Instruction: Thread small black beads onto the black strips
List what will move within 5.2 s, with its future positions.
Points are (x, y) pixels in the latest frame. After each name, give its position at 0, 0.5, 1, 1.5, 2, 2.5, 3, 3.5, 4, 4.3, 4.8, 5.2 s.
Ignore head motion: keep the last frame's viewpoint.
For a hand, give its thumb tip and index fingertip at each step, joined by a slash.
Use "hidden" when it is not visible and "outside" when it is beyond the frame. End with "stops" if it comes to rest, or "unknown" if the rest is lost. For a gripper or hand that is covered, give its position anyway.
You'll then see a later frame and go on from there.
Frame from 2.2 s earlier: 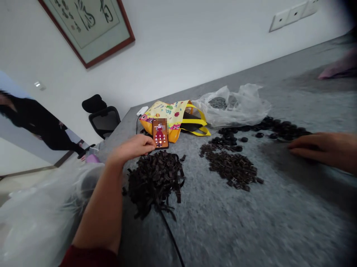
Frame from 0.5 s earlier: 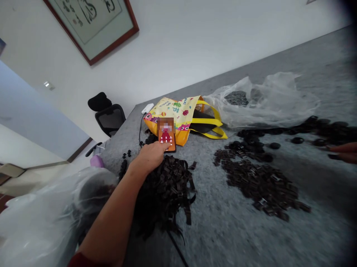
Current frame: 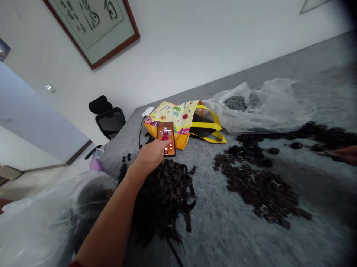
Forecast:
short black strip: hidden (325, 148) (293, 173) (280, 184) (250, 185) (250, 187) (247, 187) (244, 189) (253, 199) (259, 199) (256, 202) (247, 193)
small black buckle bead: hidden hidden hidden (245, 190) (233, 178) (241, 184) (242, 186) (242, 189) (250, 198) (257, 199) (255, 202) (245, 191)
left hand: (163, 148)/(169, 142) (197, 165)/(203, 161) (240, 198)/(242, 190) (239, 191)/(245, 191) (233, 182)/(232, 169) (238, 188)/(240, 179) (235, 187)/(244, 181) (241, 192)/(254, 192) (261, 208)/(268, 199) (255, 203)/(265, 199) (275, 209)/(251, 198) (249, 192)/(241, 187)

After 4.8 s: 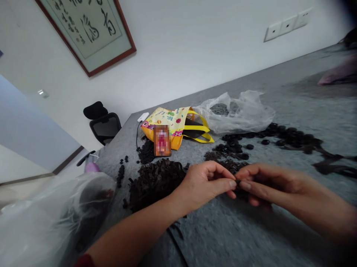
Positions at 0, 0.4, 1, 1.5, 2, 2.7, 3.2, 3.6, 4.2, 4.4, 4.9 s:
short black strip: (238, 183) (232, 178) (233, 174) (234, 167) (235, 166) (231, 170) (231, 171) (230, 172) (228, 172) (227, 174) (231, 175)
small black buckle bead: (237, 183) (230, 177) (230, 173) (230, 166) (233, 165) (230, 169) (230, 171) stops
left hand: (250, 185)/(234, 182) (232, 176)/(227, 174) (228, 172)/(226, 167) (235, 171)/(227, 160) (235, 165)/(226, 165) (237, 173)/(222, 171) (239, 172)/(221, 170) (238, 171)/(220, 169) (233, 171)/(221, 163) (233, 175)/(224, 163) (229, 174)/(224, 176)
right hand: (239, 186)/(234, 188) (237, 182)/(233, 180) (238, 177)/(232, 172) (241, 171)/(229, 167) (239, 169)/(231, 173) (235, 172)/(225, 167) (232, 173)/(223, 169) (231, 174)/(223, 171) (231, 177)/(223, 173) stops

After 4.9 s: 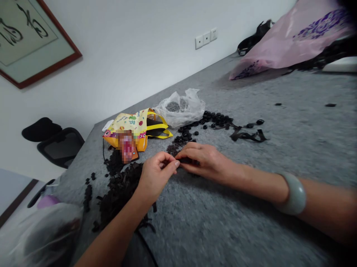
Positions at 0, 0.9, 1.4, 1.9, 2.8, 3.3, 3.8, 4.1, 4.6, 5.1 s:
short black strip: (179, 162) (176, 156) (175, 157) (176, 157) (175, 156) (175, 156) (178, 156) (178, 156) (178, 157) (178, 161)
left hand: (178, 161)/(175, 164) (171, 156)/(165, 159) (176, 157)/(173, 157) (178, 158)/(173, 159) (175, 154)/(171, 160) (174, 153)/(170, 157) (178, 158)/(175, 159) (175, 157)/(173, 157) (176, 158)/(174, 159) (178, 161)/(176, 163)
right hand: (179, 165)/(174, 162) (180, 159)/(176, 156) (178, 160)/(173, 155) (177, 162)/(172, 157) (176, 157)/(175, 158) (175, 156)/(175, 157) (178, 160)/(176, 152) (179, 160)/(175, 156) (178, 160)/(178, 160) (181, 163)/(183, 162)

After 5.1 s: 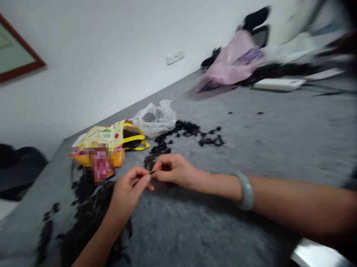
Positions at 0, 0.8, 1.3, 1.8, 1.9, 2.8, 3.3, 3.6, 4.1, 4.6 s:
short black strip: hidden (202, 144) (189, 145) (173, 146) (166, 156) (149, 190) (152, 192) stops
small black buckle bead: hidden hidden hidden (152, 173) (150, 178) (141, 194) (148, 192) (149, 192) stops
right hand: (154, 176)/(157, 175) (203, 137)/(201, 143) unknown

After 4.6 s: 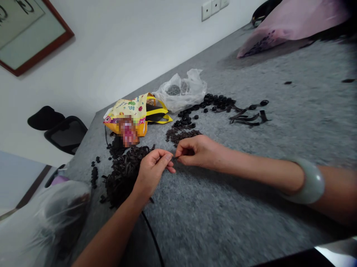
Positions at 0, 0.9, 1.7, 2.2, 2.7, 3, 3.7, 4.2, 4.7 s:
short black strip: (175, 156) (175, 158) (173, 155) (170, 152) (167, 148) (168, 149) (167, 151) (167, 151) (169, 153)
small black buckle bead: (173, 156) (174, 158) (172, 155) (168, 152) (165, 148) (167, 149) (167, 151) (168, 150) (169, 153)
left hand: (171, 154)/(172, 157) (173, 155)/(173, 158) (173, 153)/(172, 157) (168, 152)/(167, 157) (161, 149)/(161, 148) (168, 150)/(164, 147) (166, 149)/(163, 151) (165, 148)/(163, 151) (169, 155)/(164, 156)
right hand: (180, 160)/(179, 161) (174, 164)/(178, 159) (174, 160)/(175, 155) (171, 156)/(169, 154) (169, 153)/(168, 149) (169, 155)/(169, 150) stops

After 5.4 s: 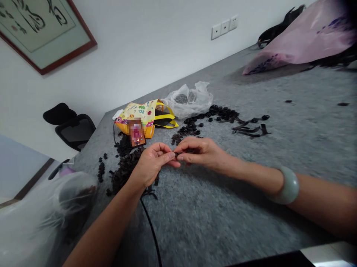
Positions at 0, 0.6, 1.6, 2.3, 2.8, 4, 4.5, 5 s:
short black strip: (177, 154) (178, 154) (179, 155) (180, 153) (179, 154) (188, 168) (192, 171) (185, 162)
left hand: (179, 153)/(171, 153) (180, 153)/(172, 149) (177, 155)/(170, 158) (181, 153)/(176, 154) (180, 153)/(175, 157) (188, 171)/(186, 171) (188, 172)/(188, 175) (182, 162)/(179, 165)
right hand: (177, 159)/(174, 156) (180, 158)/(174, 154) (181, 157)/(178, 156) (181, 156)/(178, 153) (180, 155)/(177, 153) (194, 193)/(185, 196) unknown

